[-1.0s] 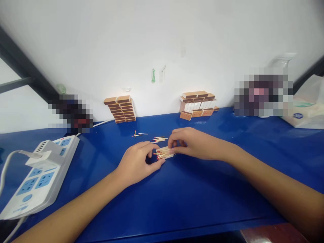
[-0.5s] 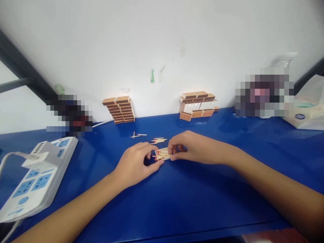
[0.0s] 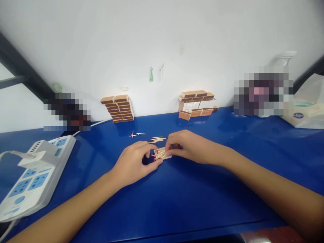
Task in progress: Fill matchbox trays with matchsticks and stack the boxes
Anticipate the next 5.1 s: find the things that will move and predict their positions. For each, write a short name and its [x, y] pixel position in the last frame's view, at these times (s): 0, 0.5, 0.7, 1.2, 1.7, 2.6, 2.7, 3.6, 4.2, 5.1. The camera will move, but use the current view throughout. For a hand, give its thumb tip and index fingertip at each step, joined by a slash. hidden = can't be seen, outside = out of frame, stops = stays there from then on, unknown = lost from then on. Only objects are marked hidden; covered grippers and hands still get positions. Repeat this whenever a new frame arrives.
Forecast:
right hand: [168, 153]/[168, 155] [164, 154]/[170, 155] [162, 155]/[166, 153] [165, 152]/[166, 154] [173, 170]/[167, 150] [167, 165]/[170, 154] [167, 166]/[169, 154] stops

